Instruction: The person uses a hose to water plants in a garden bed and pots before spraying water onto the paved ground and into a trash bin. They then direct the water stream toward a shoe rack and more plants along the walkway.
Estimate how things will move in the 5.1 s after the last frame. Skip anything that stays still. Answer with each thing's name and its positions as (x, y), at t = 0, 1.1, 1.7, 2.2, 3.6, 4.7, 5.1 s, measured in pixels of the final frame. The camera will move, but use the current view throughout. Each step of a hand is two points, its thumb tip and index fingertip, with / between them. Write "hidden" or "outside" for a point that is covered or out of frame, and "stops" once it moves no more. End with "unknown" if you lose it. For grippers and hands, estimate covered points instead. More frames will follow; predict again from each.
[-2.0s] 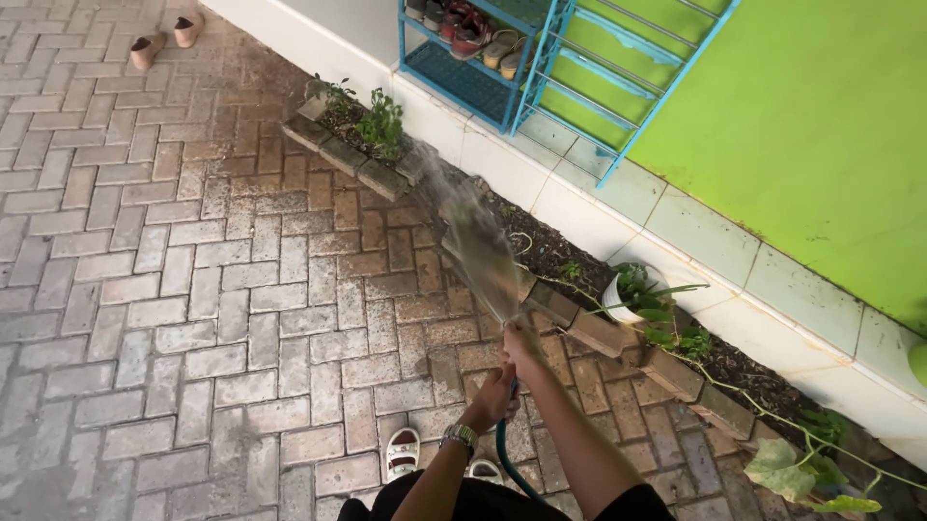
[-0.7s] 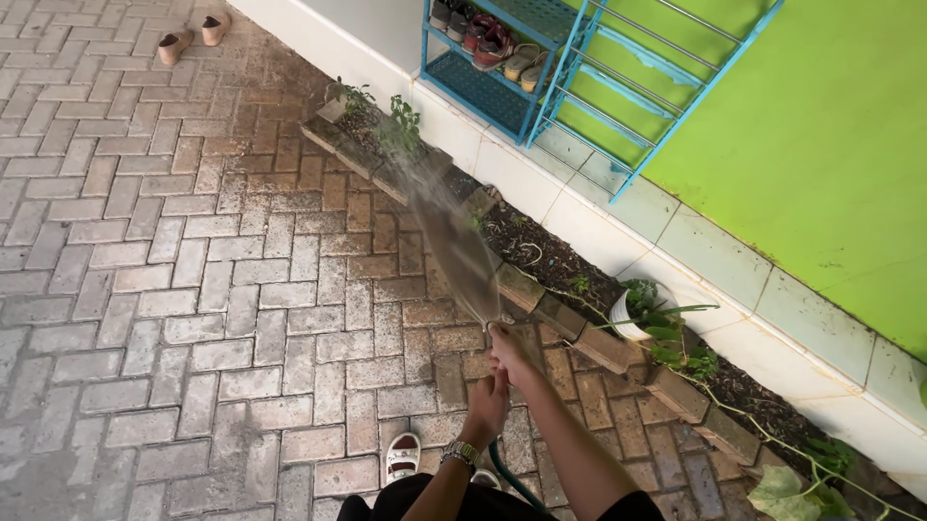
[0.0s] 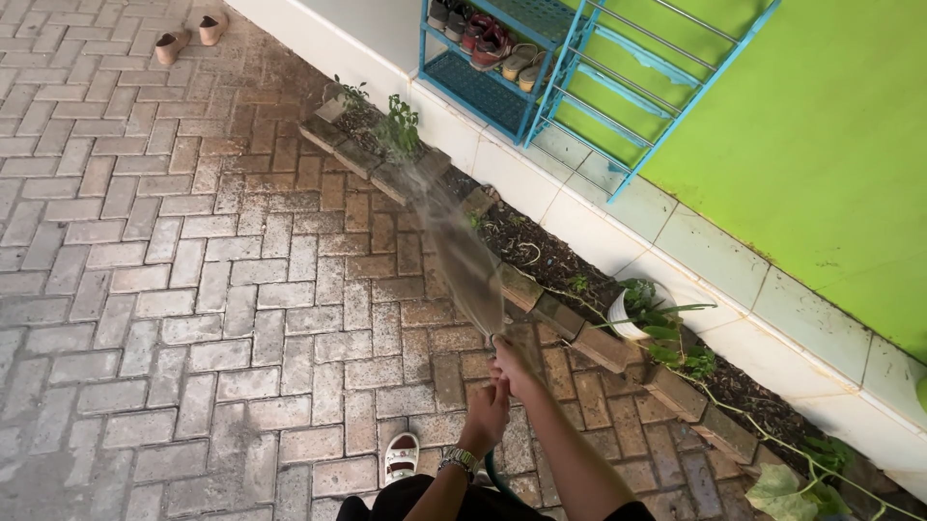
green garden hose: (490, 463) (487, 464) (493, 356) (493, 354) (511, 362) stops
left hand: (503, 375)/(507, 411) (507, 378)/(505, 417) (511, 382)/(505, 417) (510, 381)/(507, 418) (524, 390)/(518, 425) (529, 394)/(526, 428) (527, 394)/(525, 430)
right hand: (496, 337)/(485, 342) (499, 343)/(486, 348) (496, 343)/(482, 346) (495, 343)/(481, 347) (514, 351)/(498, 354) (515, 358)/(500, 362) (510, 356)/(496, 362)

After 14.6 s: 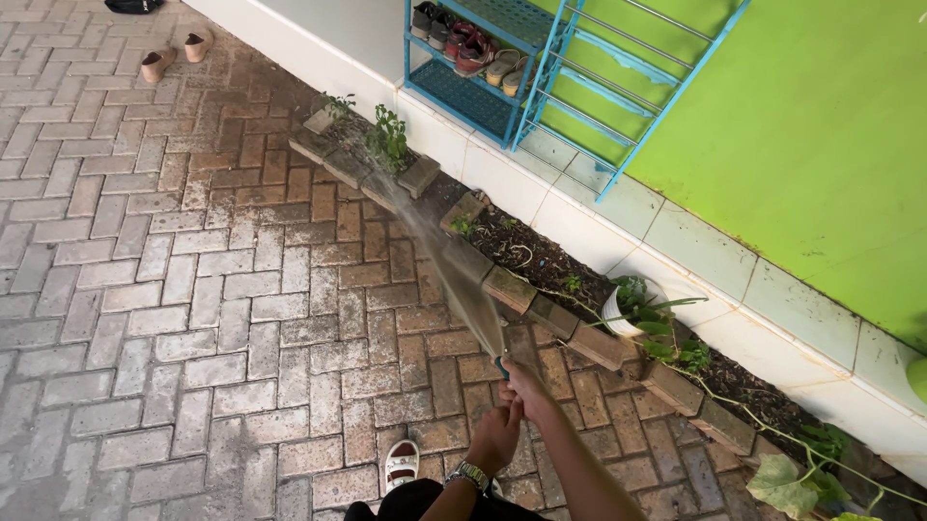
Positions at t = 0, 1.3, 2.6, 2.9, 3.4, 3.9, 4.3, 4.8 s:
green garden hose: (503, 369) (503, 374) (541, 432) (553, 443) (599, 474) (593, 475) (565, 489) outside
left hand: (518, 398)/(516, 432) (515, 400)/(514, 438) (544, 453)/(529, 486) (554, 466)/(536, 495) (600, 497)/outside (600, 499)/outside (572, 436)/(582, 460) (447, 362)/(453, 375)
right hand: (503, 358)/(490, 363) (501, 364)/(489, 369) (546, 419)/(538, 428) (557, 431)/(552, 443) (605, 462)/(598, 478) (599, 458)/(594, 473) (576, 410)/(571, 424) (629, 450)/(617, 448)

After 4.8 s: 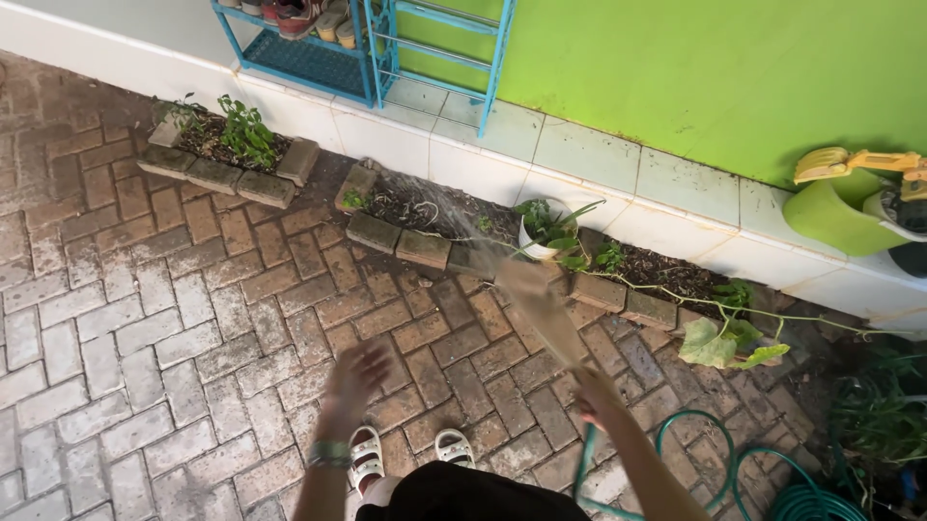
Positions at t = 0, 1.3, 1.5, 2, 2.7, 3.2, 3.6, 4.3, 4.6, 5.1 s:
green garden hose: (585, 456) (572, 420) (549, 406) (504, 392) (500, 402) (514, 413) (501, 408) (519, 426) (574, 475) outside
left hand: (371, 343)/(383, 353) (259, 456)/(283, 433) (250, 467)/(274, 441) (221, 471)/(249, 443) (225, 449)/(251, 424) (227, 451)/(254, 428) (224, 458)/(252, 432) (251, 422)/(278, 405) (301, 399)/(328, 386) (377, 345)/(402, 350)
right hand: (569, 371)/(560, 372) (535, 347)/(528, 344) (514, 334)/(505, 331) (464, 317)/(456, 319) (468, 325)/(459, 331) (487, 340)/(477, 340) (466, 333)/(457, 336) (491, 342)/(482, 348) (563, 391)/(553, 386) outside

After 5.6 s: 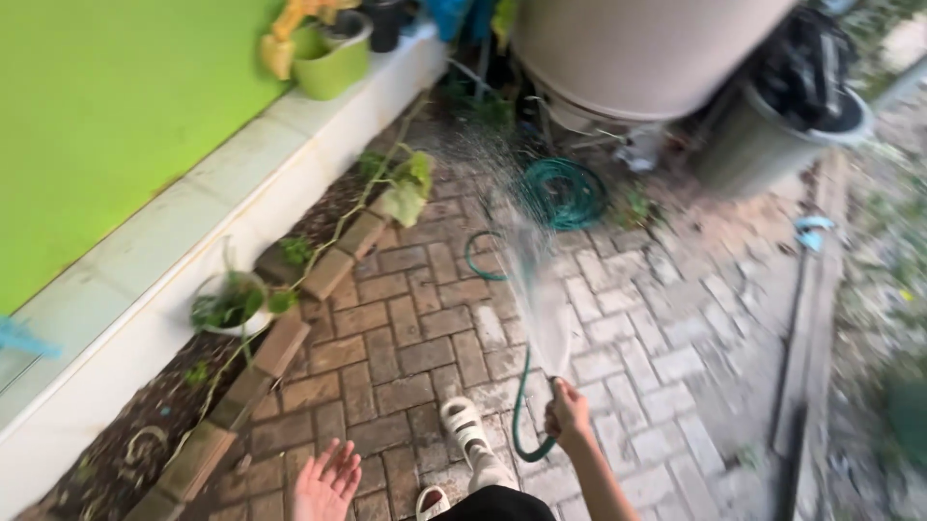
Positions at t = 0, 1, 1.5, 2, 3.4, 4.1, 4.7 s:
green garden hose: (524, 449) (614, 416) (616, 401) (598, 394) (587, 400) (591, 398) (638, 380)
left hand: (310, 452)/(336, 436) (473, 339)/(493, 335) (500, 299)/(517, 300) (497, 285)/(514, 287) (486, 285)/(502, 288) (491, 287)/(507, 290) (502, 276)/(519, 282)
right hand: (559, 376)/(552, 381) (716, 400)/(707, 408) (720, 403)/(710, 403) (702, 407)/(691, 403) (679, 403)/(669, 403) (680, 392)/(673, 394) (757, 405)/(750, 402)

